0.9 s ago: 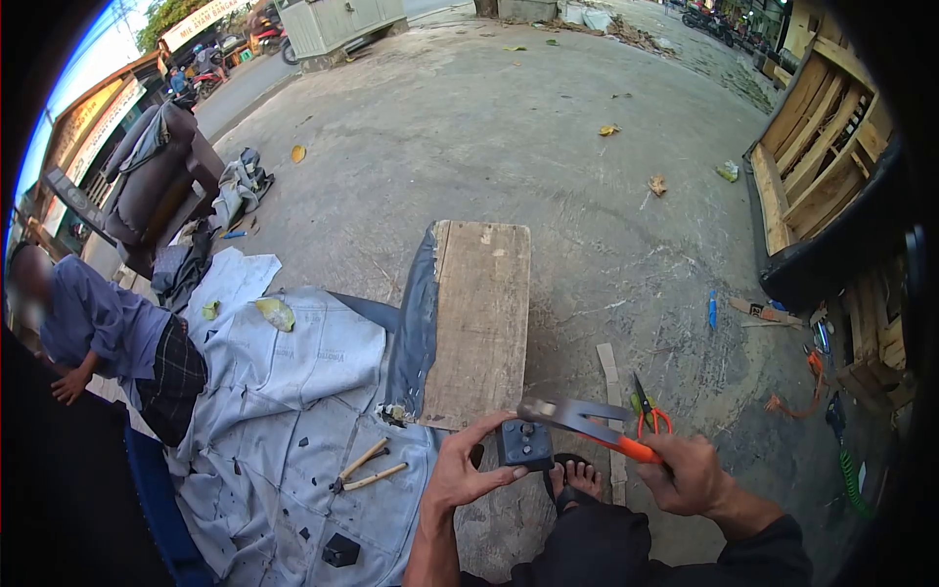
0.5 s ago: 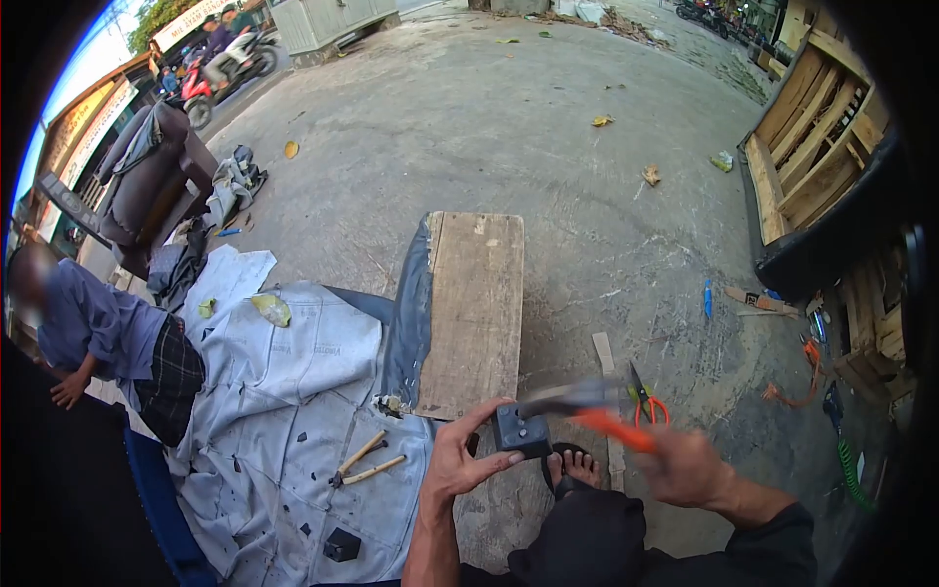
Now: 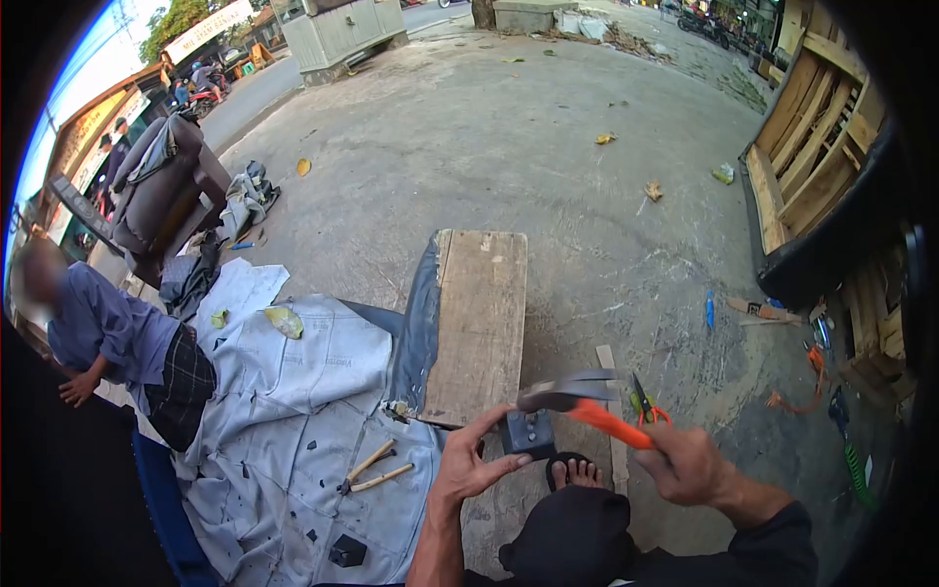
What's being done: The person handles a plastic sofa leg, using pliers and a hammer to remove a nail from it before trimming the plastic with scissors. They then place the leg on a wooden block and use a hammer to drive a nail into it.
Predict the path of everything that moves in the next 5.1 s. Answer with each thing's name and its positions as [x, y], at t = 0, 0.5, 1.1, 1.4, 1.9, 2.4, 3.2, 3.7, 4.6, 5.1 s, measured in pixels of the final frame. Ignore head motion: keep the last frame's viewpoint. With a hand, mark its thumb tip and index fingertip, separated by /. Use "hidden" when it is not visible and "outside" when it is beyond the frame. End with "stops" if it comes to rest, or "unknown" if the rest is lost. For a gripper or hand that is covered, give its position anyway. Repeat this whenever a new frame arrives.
orange-handled claw hammer: [602, 420] [596, 434] [490, 336] [470, 335] [470, 332] [470, 323] [543, 320] [532, 318] [460, 332] [472, 353]
black plastic sofa leg: [528, 433] [531, 438] [484, 386] [469, 381] [473, 379] [486, 378] [484, 396] [484, 396] [486, 394] [469, 408]
long metal nail: hidden hidden [414, 457] [385, 427] [408, 357] [443, 343] [458, 354] [458, 354] [454, 364] [394, 380]
left hand: [530, 461]/[514, 409] [534, 461]/[518, 411] [390, 404]/[386, 399] [369, 405]/[365, 394] [423, 348]/[432, 339] [461, 339]/[469, 349] [471, 345]/[476, 357] [472, 343]/[474, 352] [458, 347]/[470, 357] [368, 364]/[396, 380]
right hand: [637, 459]/[648, 444] [634, 469]/[639, 450] [502, 414]/[499, 362] [482, 406]/[482, 355] [479, 405]/[485, 359] [497, 396]/[497, 350] [620, 376]/[598, 314] [625, 369]/[603, 321] [467, 411]/[481, 365] [466, 429]/[474, 378]

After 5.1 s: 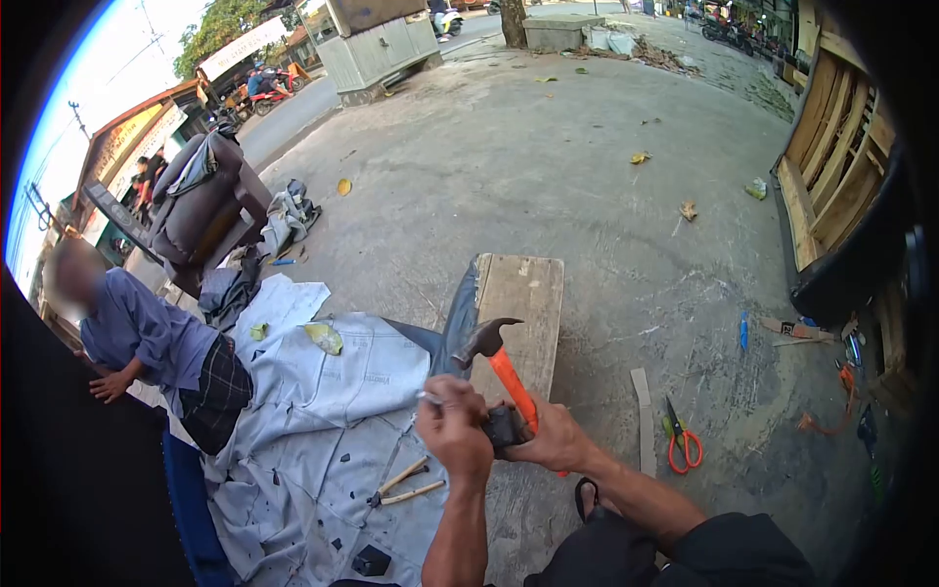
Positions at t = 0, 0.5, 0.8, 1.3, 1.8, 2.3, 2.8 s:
orange-handled claw hammer: [508, 376] [531, 379] [550, 376] [550, 377] [585, 360] [573, 362] [541, 387]
black plastic sofa leg: [502, 429] [502, 434] [531, 426] [528, 425] [462, 423] [438, 421] [450, 427]
long metal nail: [431, 399] hidden hidden hidden [485, 471] [468, 464] [483, 472]
left hand: [407, 384]/[433, 399] [522, 468]/[491, 413] [544, 467]/[518, 408] [544, 464]/[516, 410] [416, 432]/[441, 397] [412, 429]/[445, 402] [404, 433]/[447, 403]
right hand: [498, 448]/[508, 399] [517, 459]/[513, 400] [544, 460]/[545, 401] [545, 458]/[549, 402] [564, 444]/[572, 404] [555, 440]/[567, 414] [541, 455]/[541, 425]

